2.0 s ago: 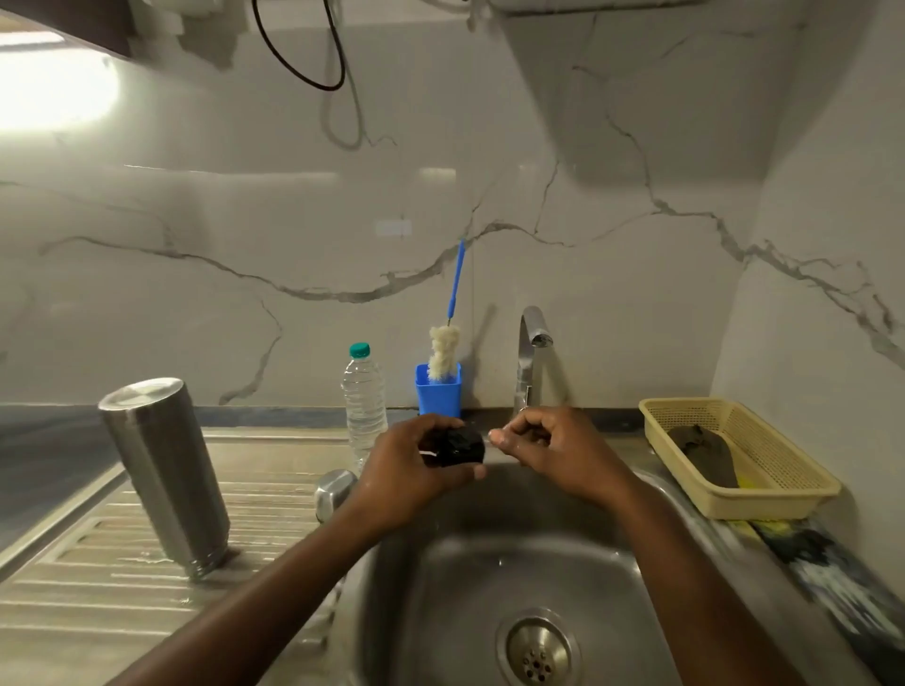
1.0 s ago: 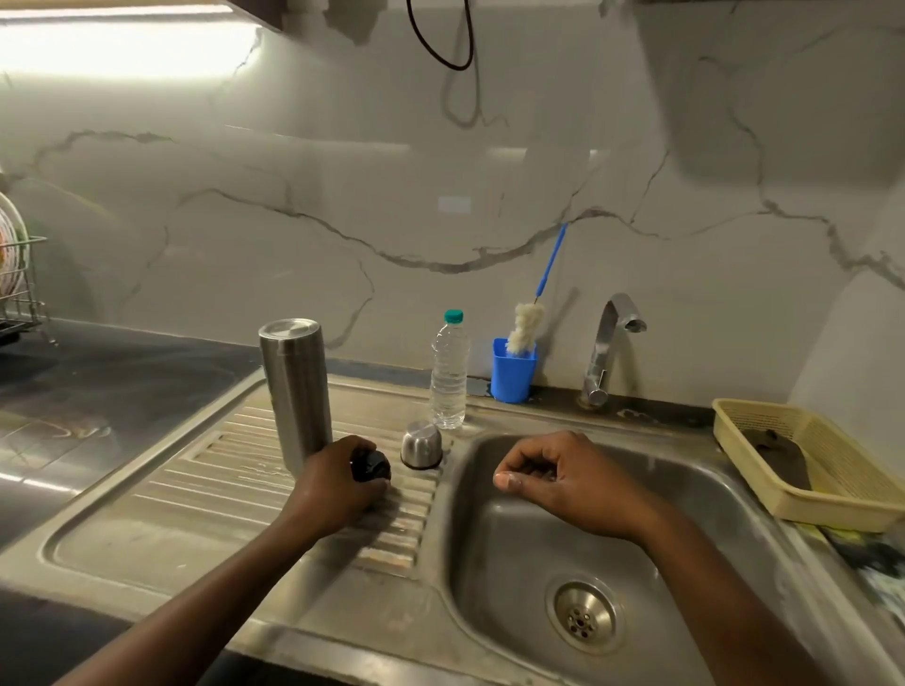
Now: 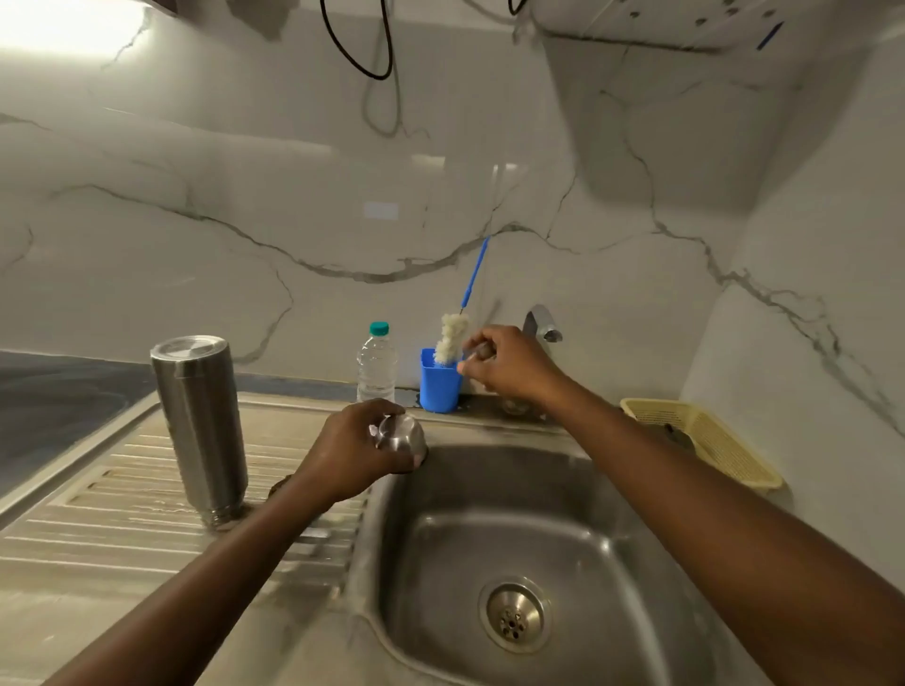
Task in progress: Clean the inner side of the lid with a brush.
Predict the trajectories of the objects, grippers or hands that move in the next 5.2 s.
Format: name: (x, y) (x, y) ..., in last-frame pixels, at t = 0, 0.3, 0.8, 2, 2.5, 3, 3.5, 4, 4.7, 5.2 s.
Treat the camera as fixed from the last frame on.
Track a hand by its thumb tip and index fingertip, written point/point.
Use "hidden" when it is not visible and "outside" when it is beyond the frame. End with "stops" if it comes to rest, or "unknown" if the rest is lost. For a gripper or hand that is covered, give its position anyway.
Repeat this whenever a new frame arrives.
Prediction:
steel cup-shaped lid: (402, 440) (425, 456) (418, 454) (437, 440) (426, 438) (436, 447) (437, 435) (434, 425) (437, 435) (442, 431)
blue and white bottle brush: (452, 334) (452, 334) (449, 330) (529, 426) (534, 447) (524, 447) (539, 442) (540, 442) (542, 444) (528, 437)
left hand: (415, 460)/(401, 411) (441, 470)/(424, 426) (434, 471)/(417, 424) (458, 451)/(435, 413) (449, 450)/(432, 413) (456, 461)/(440, 420) (452, 451)/(430, 415) (435, 433)/(431, 418) (436, 437)/(439, 429) (435, 435)/(439, 425)
right hand: (458, 366)/(465, 352) (448, 308)/(479, 299) (454, 301)/(459, 299) (585, 431)/(579, 440) (592, 454)/(584, 462) (583, 457)/(574, 464) (594, 453)/(584, 458) (594, 452)/(583, 457) (600, 453)/(590, 457) (583, 453)/(573, 457)

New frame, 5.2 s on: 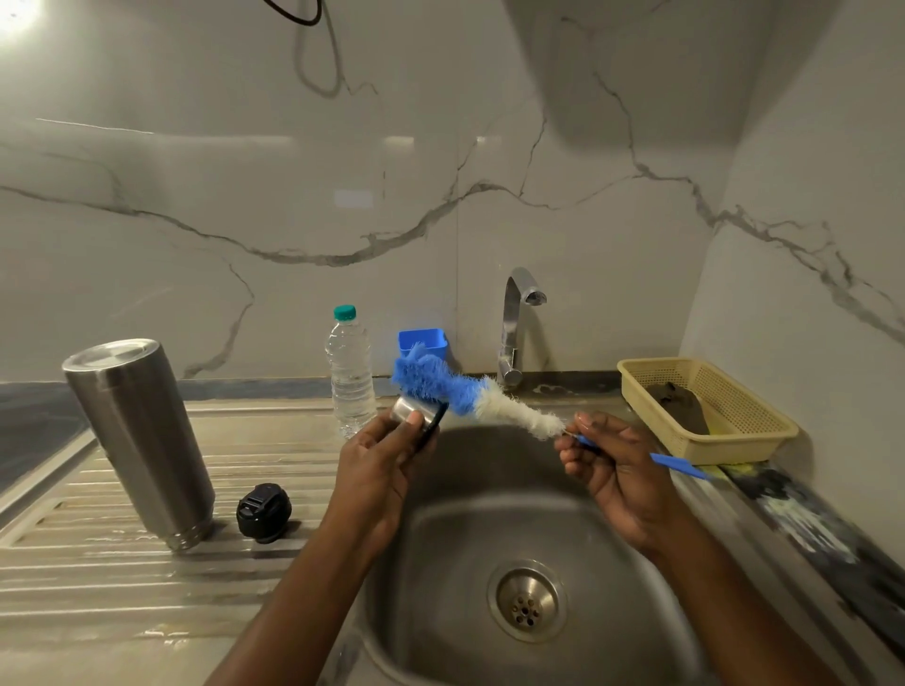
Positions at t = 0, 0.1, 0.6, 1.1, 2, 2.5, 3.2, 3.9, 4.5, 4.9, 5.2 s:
steel cup-shaped lid: (419, 417) (410, 419) (409, 417) (410, 418) (418, 424) (600, 575) (600, 575) (534, 479) (443, 428) (418, 420) (423, 418)
blue and white bottle brush: (519, 413) (526, 415) (523, 416) (533, 414) (516, 414) (527, 425) (560, 395) (563, 394) (535, 415) stops
left hand: (415, 423)/(419, 411) (406, 421)/(412, 408) (415, 424)/(411, 401) (403, 423)/(399, 404) (410, 418)/(405, 407) (401, 468)/(406, 449) (572, 561)/(556, 495) (504, 487)/(516, 477) (426, 402)/(432, 403) (402, 398)/(412, 397) (408, 399)/(418, 391)
right hand: (580, 424)/(570, 429) (588, 422)/(577, 428) (584, 423)/(572, 430) (593, 421)/(581, 427) (578, 424)/(566, 430) (587, 422)/(577, 427) (617, 401)/(607, 408) (618, 400)/(608, 407) (591, 414)/(586, 422) stops

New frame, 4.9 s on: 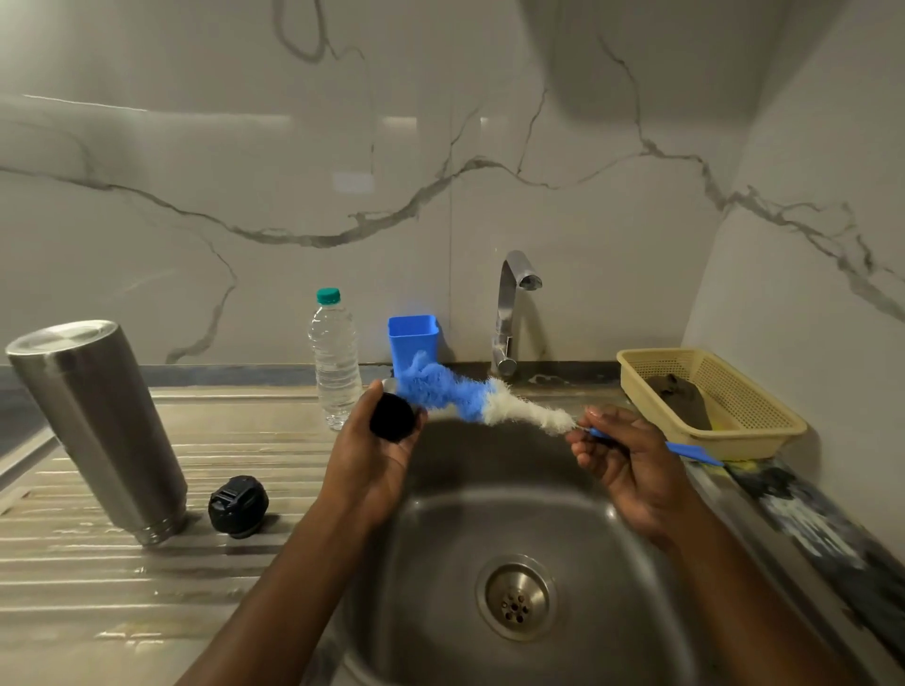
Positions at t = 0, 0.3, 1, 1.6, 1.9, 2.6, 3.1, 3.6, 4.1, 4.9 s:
blue and white bottle brush: (529, 412) (526, 405) (533, 408) (533, 405) (519, 403) (536, 397) (516, 418) (502, 420) stops
left hand: (385, 387)/(398, 385) (392, 387)/(403, 379) (423, 422)/(387, 379) (371, 385)/(396, 390) (380, 384)/(399, 386) (386, 391)/(402, 388) (390, 395)/(395, 392) (393, 395)/(398, 386) (394, 397)/(396, 389) (396, 403)/(395, 395)
right hand: (587, 413)/(580, 418) (587, 411)/(578, 416) (594, 411)/(584, 416) (593, 411)/(584, 415) (583, 414)/(574, 417) (599, 405)/(588, 409) (580, 416)/(568, 424) (565, 418)/(555, 444) (558, 417)/(550, 456) (560, 417)/(542, 443)

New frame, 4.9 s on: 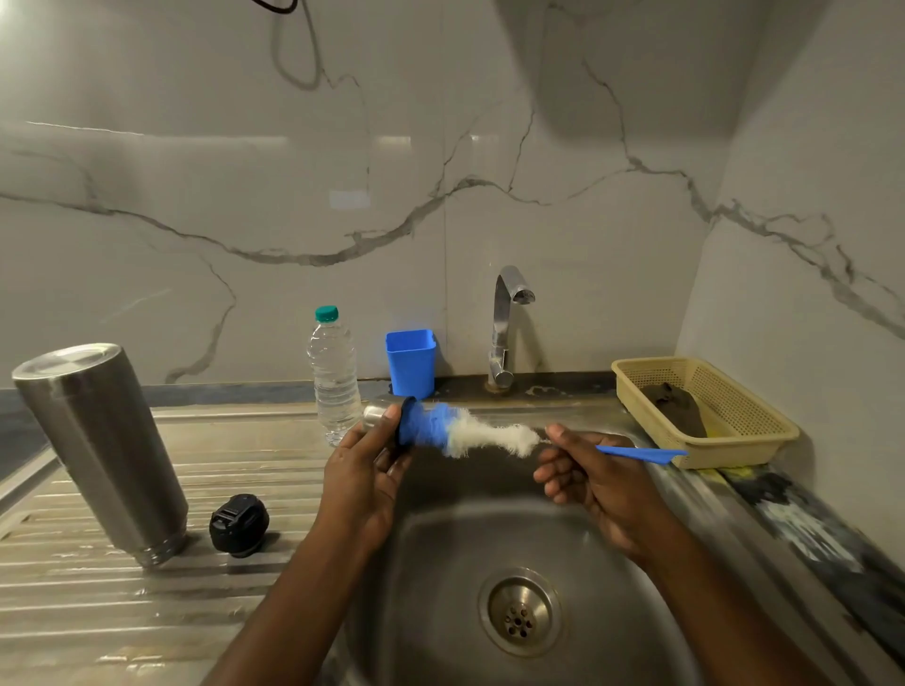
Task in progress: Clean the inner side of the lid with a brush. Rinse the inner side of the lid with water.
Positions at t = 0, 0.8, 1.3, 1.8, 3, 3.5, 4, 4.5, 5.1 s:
steel cup-shaped lid: (389, 421) (398, 424) (405, 427) (370, 429) (365, 420) (367, 420) (441, 423) (537, 404) (526, 411)
blue and white bottle brush: (496, 436) (504, 433) (510, 435) (557, 402) (414, 308) stops
left hand: (395, 418)/(394, 410) (402, 421)/(403, 414) (407, 423)/(408, 417) (381, 418)/(376, 419) (381, 412)/(364, 407) (385, 411)/(373, 407) (453, 420)/(447, 418) (496, 358)/(491, 358) (505, 353)/(506, 356)
right hand: (556, 428)/(540, 454) (562, 424)/(545, 452) (571, 419)/(553, 459) (615, 385)/(596, 421) (397, 263)/(418, 275) (402, 247)/(424, 256) (446, 464)/(460, 391) (509, 426)/(539, 396) (507, 429)/(537, 401)

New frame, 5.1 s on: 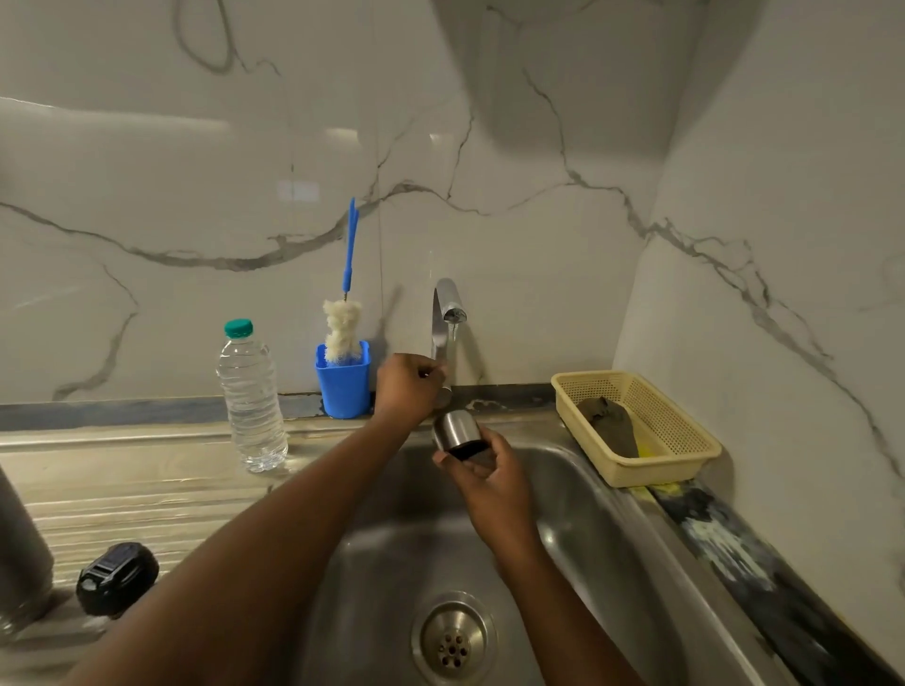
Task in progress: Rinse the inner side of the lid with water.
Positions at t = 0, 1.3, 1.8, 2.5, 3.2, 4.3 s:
steel cup-shaped lid: (460, 433) (448, 445) (446, 453) (443, 449) (459, 441) (392, 476)
left hand: (441, 369)/(443, 372) (412, 435)/(429, 449) (405, 435)/(416, 446) (430, 436)/(434, 447) (414, 397)/(421, 375) (394, 510)/(397, 447)
right hand: (438, 454)/(472, 422) (436, 462)/(467, 421) (435, 469)/(462, 423) (453, 449)/(440, 444) (445, 453)/(472, 423) (387, 481)/(400, 446)

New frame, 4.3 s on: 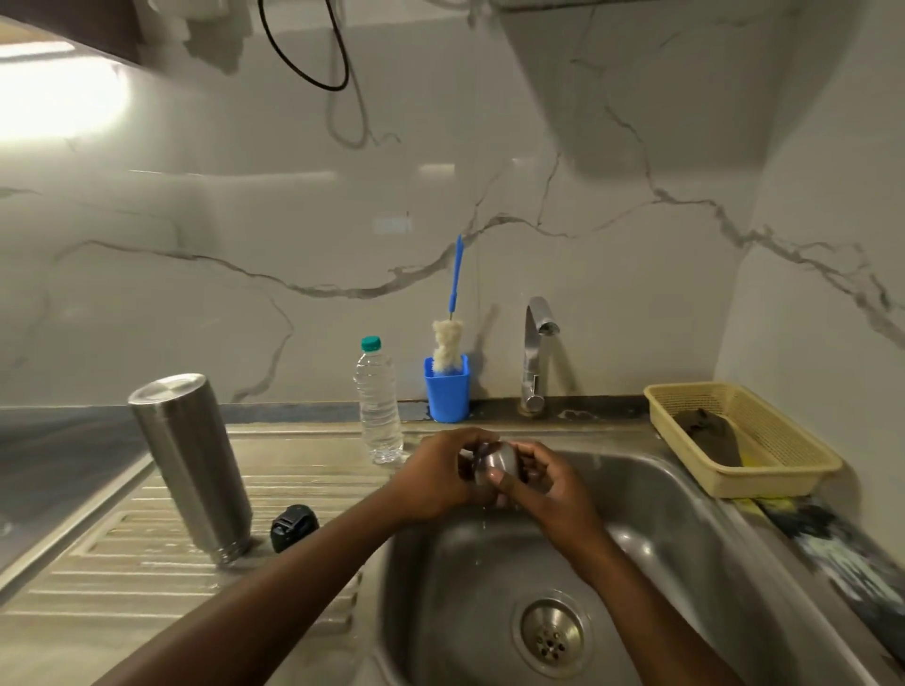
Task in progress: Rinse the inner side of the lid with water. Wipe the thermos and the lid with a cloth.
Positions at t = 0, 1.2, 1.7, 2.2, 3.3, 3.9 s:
steel cup-shaped lid: (496, 467) (352, 488) stops
steel thermos body: (194, 467) (194, 467) (194, 467) (202, 467) (468, 431) (450, 472)
left hand: (498, 497)/(498, 444) (356, 507)/(347, 462) (317, 471)/(302, 421) (230, 474)/(146, 431) (506, 466)/(468, 420) (484, 495)/(452, 459)
right hand: (492, 470)/(501, 443) (437, 538)/(426, 527) (415, 535)/(402, 524) (383, 538)/(367, 525) (607, 421)/(598, 405) (692, 435)/(718, 429)

